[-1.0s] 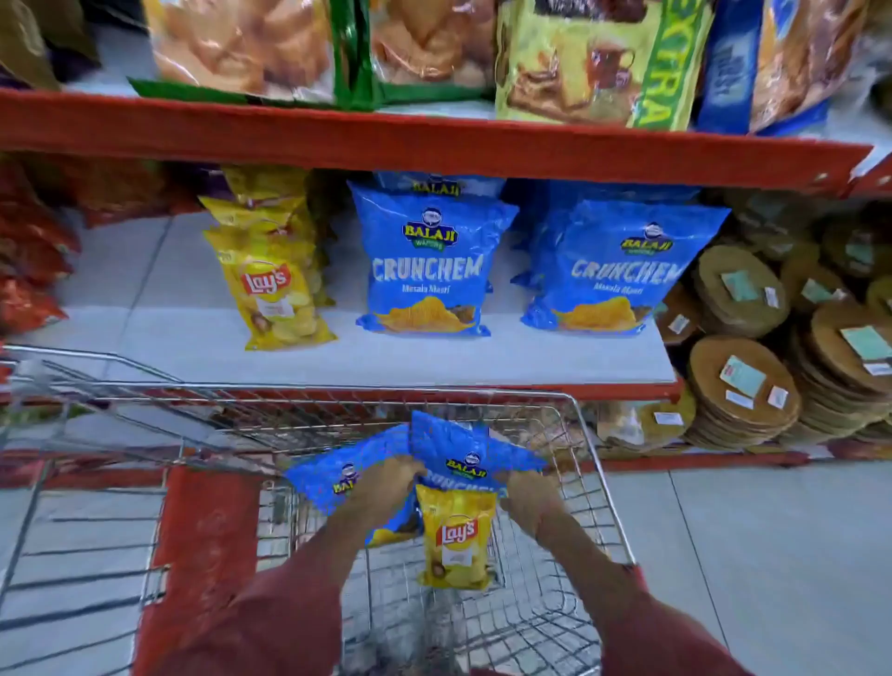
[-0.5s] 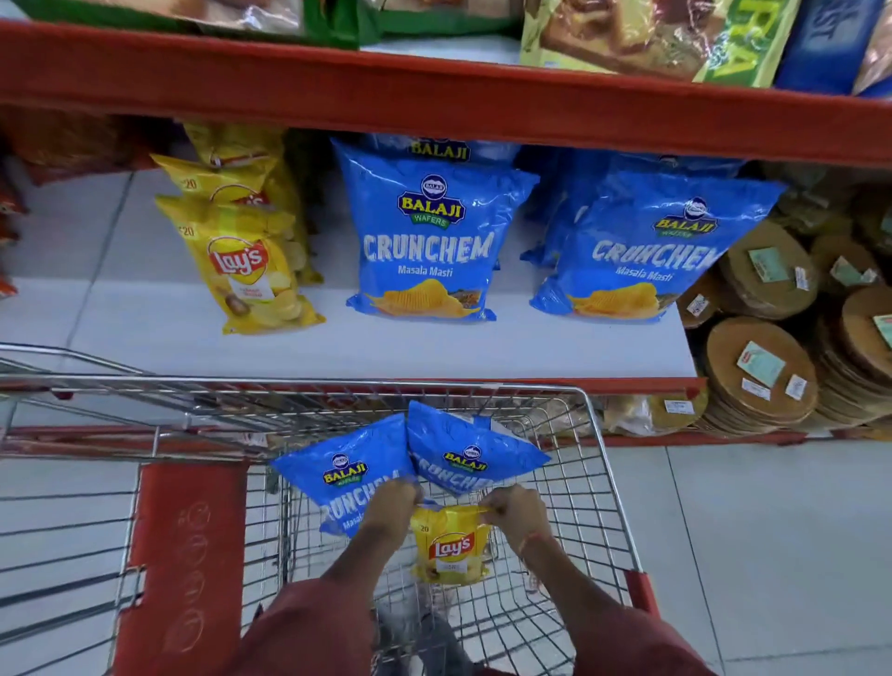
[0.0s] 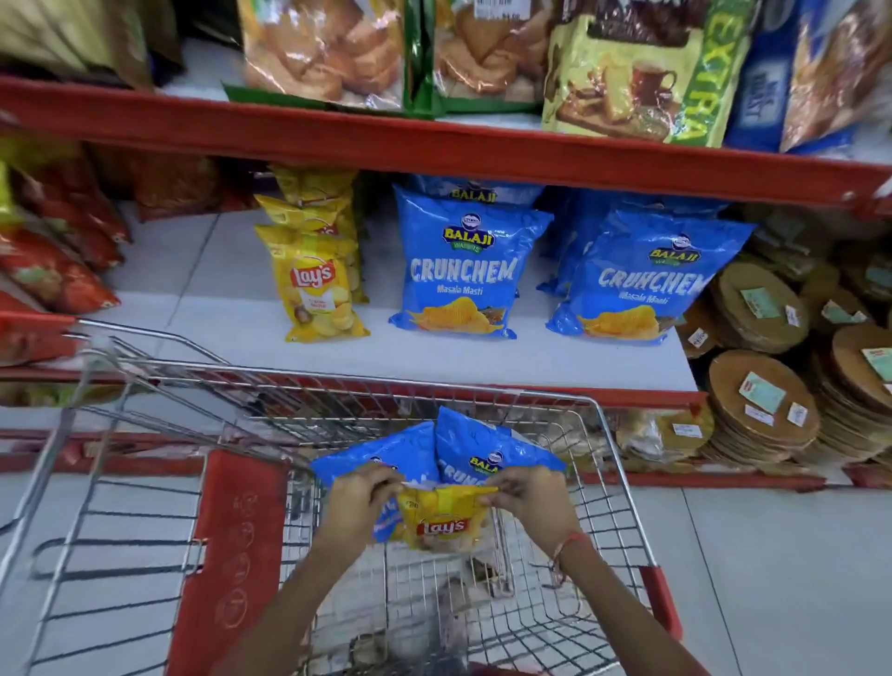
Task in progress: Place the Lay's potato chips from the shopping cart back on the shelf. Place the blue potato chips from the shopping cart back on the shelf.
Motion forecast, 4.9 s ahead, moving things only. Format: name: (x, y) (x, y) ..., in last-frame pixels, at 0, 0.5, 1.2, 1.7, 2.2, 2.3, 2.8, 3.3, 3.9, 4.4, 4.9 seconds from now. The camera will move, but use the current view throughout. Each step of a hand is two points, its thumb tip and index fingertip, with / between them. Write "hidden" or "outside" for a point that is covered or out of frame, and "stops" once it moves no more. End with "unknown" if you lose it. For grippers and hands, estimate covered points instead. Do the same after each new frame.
yellow Lay's chips bag: (443, 517) (366, 350) (340, 316) stops
blue Balaji Crunchem chips bag: (488, 453) (488, 453) (488, 453) (488, 453) (487, 474) (487, 480) (502, 441) (528, 326) (517, 325) stops
blue Balaji Crunchem chips bag: (379, 467) (379, 467) (379, 467) (379, 467) (379, 467) (379, 467) (379, 467) (379, 467) (379, 467) (379, 467) (384, 494)
left hand: (393, 487)/(399, 484) (299, 319)/(303, 315) (285, 291)/(274, 269) (434, 398)/(439, 389) (436, 434)/(446, 415) (428, 442)/(441, 422) (419, 410)/(433, 410) (440, 264)/(438, 263) (443, 271)/(435, 258) (355, 428)/(354, 416) (311, 480)/(325, 467)
right hand: (478, 501)/(484, 490) (417, 314)/(420, 306) (380, 283)/(383, 259) (512, 418)/(513, 409) (541, 480)/(548, 468) (547, 487)/(553, 482) (588, 411)/(585, 406) (643, 247)/(643, 243) (583, 254)/(590, 242) (453, 410)/(452, 410) (415, 448)/(419, 431)

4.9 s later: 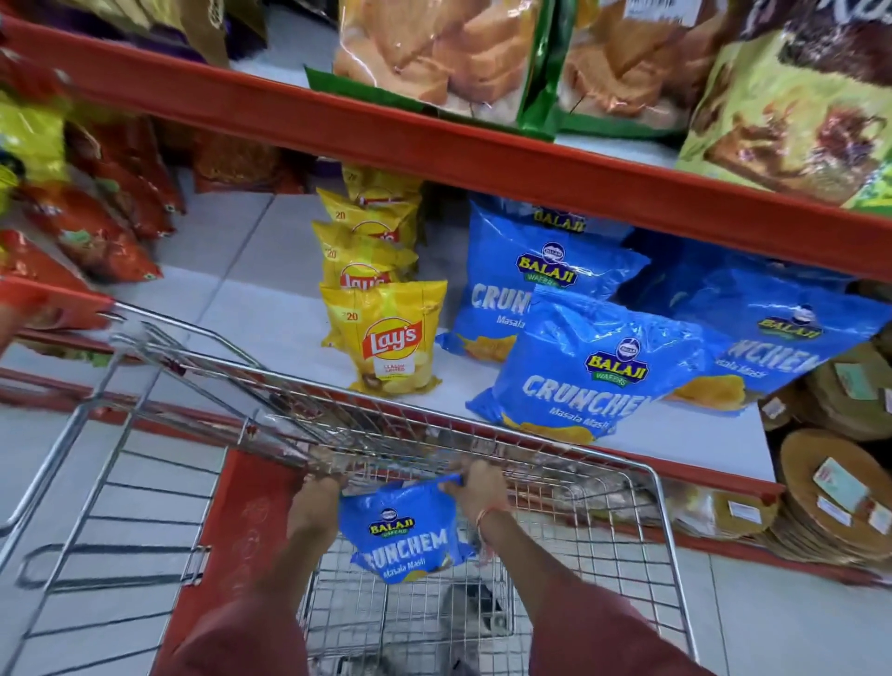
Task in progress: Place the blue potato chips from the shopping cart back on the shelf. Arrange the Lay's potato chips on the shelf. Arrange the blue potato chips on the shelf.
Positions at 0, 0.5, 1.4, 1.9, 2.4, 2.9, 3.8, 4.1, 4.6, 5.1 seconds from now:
yellow Lay's chips bag: (389, 337) (389, 337) (389, 337) (389, 337) (389, 337) (386, 343) (337, 327) stops
blue Balaji Crunchem chips bag: (592, 374) (592, 374) (592, 374) (592, 374) (592, 374) (592, 374) (592, 374) (606, 382) (557, 375) (531, 371)
blue Balaji Crunchem chips bag: (401, 530) (419, 558) (814, 458) (770, 424) stops
left hand: (327, 499)/(343, 486) (356, 518)/(363, 513) (805, 404)/(780, 390) (743, 372)/(763, 364) (542, 333)/(533, 318) (313, 293)/(328, 287) (483, 294)/(470, 271) (571, 301)/(562, 262) (494, 286)/(507, 280) (451, 272)/(464, 273)
right hand: (442, 487)/(449, 466) (491, 538)/(491, 530) outside outside (639, 309)/(636, 294) (435, 289)/(423, 275) (575, 321)/(575, 284) (691, 345)/(699, 307) (663, 335)/(661, 310) (627, 324)/(624, 305)

